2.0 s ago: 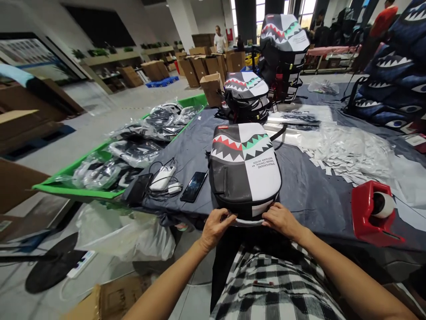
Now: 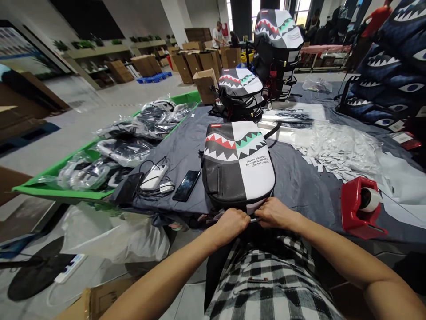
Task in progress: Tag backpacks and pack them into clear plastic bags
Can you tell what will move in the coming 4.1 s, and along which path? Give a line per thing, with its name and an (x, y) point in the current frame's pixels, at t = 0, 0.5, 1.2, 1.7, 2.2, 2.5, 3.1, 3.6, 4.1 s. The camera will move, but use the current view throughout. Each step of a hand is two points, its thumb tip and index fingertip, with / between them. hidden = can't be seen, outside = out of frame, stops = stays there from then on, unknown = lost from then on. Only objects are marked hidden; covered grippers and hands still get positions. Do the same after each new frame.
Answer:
black and white shark-print backpack: (238, 164) (239, 154) (244, 164) stops
white paper handle wrap: (254, 219) (253, 196) (275, 210) (277, 209) (276, 212) (278, 209) (278, 210) (275, 205) (274, 208)
left hand: (246, 220)/(244, 224) (242, 207)/(245, 204) (277, 216)/(267, 225) (269, 220)/(267, 226) (269, 222)/(268, 226) (271, 218)/(271, 222) (271, 218)/(271, 225) (271, 214)/(273, 214) (272, 214)/(278, 212)
right hand: (260, 220)/(261, 218) (260, 197)/(256, 196) (284, 212)/(281, 203) (285, 208)/(280, 209) (272, 204)/(278, 205) (275, 198)/(281, 199) (286, 199)/(284, 204) (275, 194)/(280, 199) (277, 195)/(277, 202)

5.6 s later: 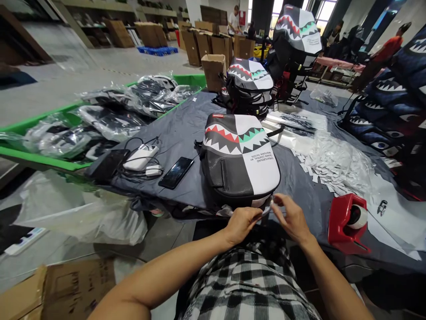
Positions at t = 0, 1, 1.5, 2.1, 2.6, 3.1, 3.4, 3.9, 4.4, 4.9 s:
black and white shark-print backpack: (240, 157) (239, 159) (241, 158) (241, 162) (243, 162) (244, 165) (246, 158) (239, 159) (242, 163) (247, 164)
white paper handle wrap: (266, 211) (242, 218) (244, 218) (241, 219) (256, 211) (270, 216) (273, 199) (268, 205) (270, 206) (267, 211)
piece of clear tape: hidden hidden hidden hidden hidden hidden hidden (358, 237) (359, 263) (269, 228)
left hand: (260, 216)/(264, 218) (235, 212)/(228, 210) (237, 214)/(229, 214) (230, 210)/(228, 212) (252, 218)/(256, 218) (266, 224)/(254, 231) (270, 210)/(263, 212) (261, 213)/(260, 211) (265, 216)/(262, 215) (268, 232)/(260, 221)
right hand: (270, 207)/(269, 199) (247, 220)/(249, 221) (250, 220)/(250, 219) (249, 220)/(249, 220) (252, 220)/(254, 223) (271, 224)/(268, 226) (364, 241)/(362, 238) (361, 234)/(350, 238) (367, 257)/(356, 260) (273, 225)/(267, 228)

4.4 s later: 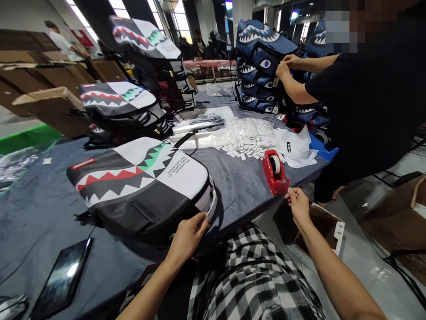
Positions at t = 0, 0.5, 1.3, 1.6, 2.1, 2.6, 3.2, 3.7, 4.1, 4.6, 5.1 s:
black and white shark-print backpack: (146, 191) (153, 189) (152, 186) (153, 187) (153, 188) (153, 186) (146, 190) (159, 188) (195, 176) (181, 208) (165, 207)
white paper handle wrap: (212, 205) (210, 213) (212, 207) (212, 206) (213, 205) (210, 212) (202, 211) (209, 217) (246, 193) hidden hidden
piece of clear tape: (288, 189) (219, 225) (213, 217) (211, 217) hidden hidden hidden hidden hidden hidden hidden
left hand: (210, 218)/(211, 219) (219, 230)/(211, 225) (209, 219)/(214, 218) (207, 219)/(212, 215) (207, 221)/(214, 208) (207, 239)/(208, 236) (197, 223)/(195, 212) (144, 225)/(116, 230) (186, 229)/(194, 209) (130, 272)/(138, 262) (66, 187)/(71, 198)
right hand: (288, 183)/(288, 189) (217, 220)/(220, 225) (205, 220)/(211, 219) (211, 223)/(210, 223) (220, 212)/(218, 207) (227, 201)/(226, 196) (223, 196)/(224, 194) (207, 180)/(209, 185) (192, 166)/(200, 158) (161, 317)/(151, 306) (110, 265)/(104, 252)

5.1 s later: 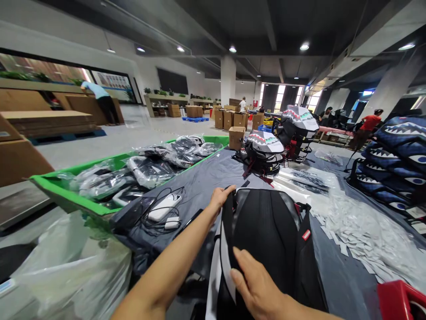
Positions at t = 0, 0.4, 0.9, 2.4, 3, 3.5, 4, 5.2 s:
black and white shark-print backpack: (268, 249) (263, 245) (264, 234) (262, 236) (269, 232) (269, 260) (267, 261) (256, 265)
left hand: (233, 188)/(229, 193) (220, 188)/(220, 193) (215, 195)/(215, 199) (295, 212)/(299, 210) (305, 210)/(307, 197) (299, 214)/(302, 218) (285, 251)/(276, 261) (254, 214)/(253, 209)
right hand: (235, 268)/(229, 249) (225, 202)/(227, 204) (224, 207)/(232, 214) (301, 192)/(305, 198) (326, 193)/(328, 197) (307, 187)/(309, 183) (272, 189)/(279, 190) (273, 218)/(271, 211)

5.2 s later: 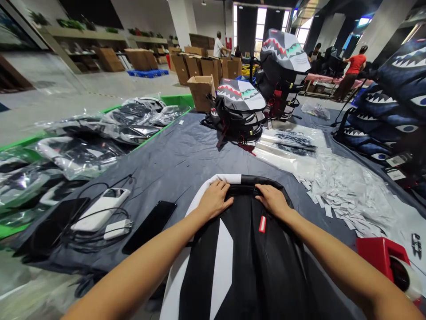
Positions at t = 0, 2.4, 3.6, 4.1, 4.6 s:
black and white shark-print backpack: (240, 253) (246, 219) (242, 219) (229, 219) (231, 214)
left hand: (233, 197)/(232, 190) (247, 177)/(247, 166) (248, 211)/(247, 196) (240, 212)/(238, 193) (250, 229)/(254, 219)

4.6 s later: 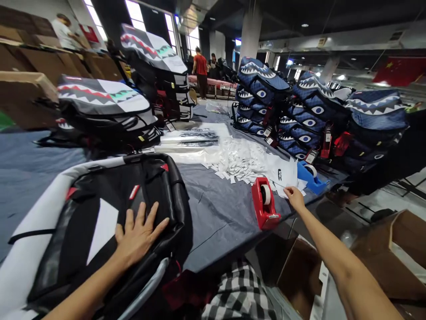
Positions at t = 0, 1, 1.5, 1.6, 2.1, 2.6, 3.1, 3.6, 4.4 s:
black and white shark-print backpack: (103, 231) (76, 258) stops
translucent white paper sheet: (282, 178) (283, 232) (234, 295) (217, 284) (192, 300) (222, 278) (197, 275) (195, 278) (185, 287)
left hand: (156, 233)/(162, 222) (254, 263)/(252, 228) unknown
right hand: (282, 188)/(285, 192) (277, 209)/(282, 218) (225, 278)/(230, 261) (213, 278)/(222, 260) (189, 275)/(204, 277) (204, 265)/(219, 263) (144, 277)/(177, 265) (158, 279)/(173, 272) (136, 287)/(159, 281)

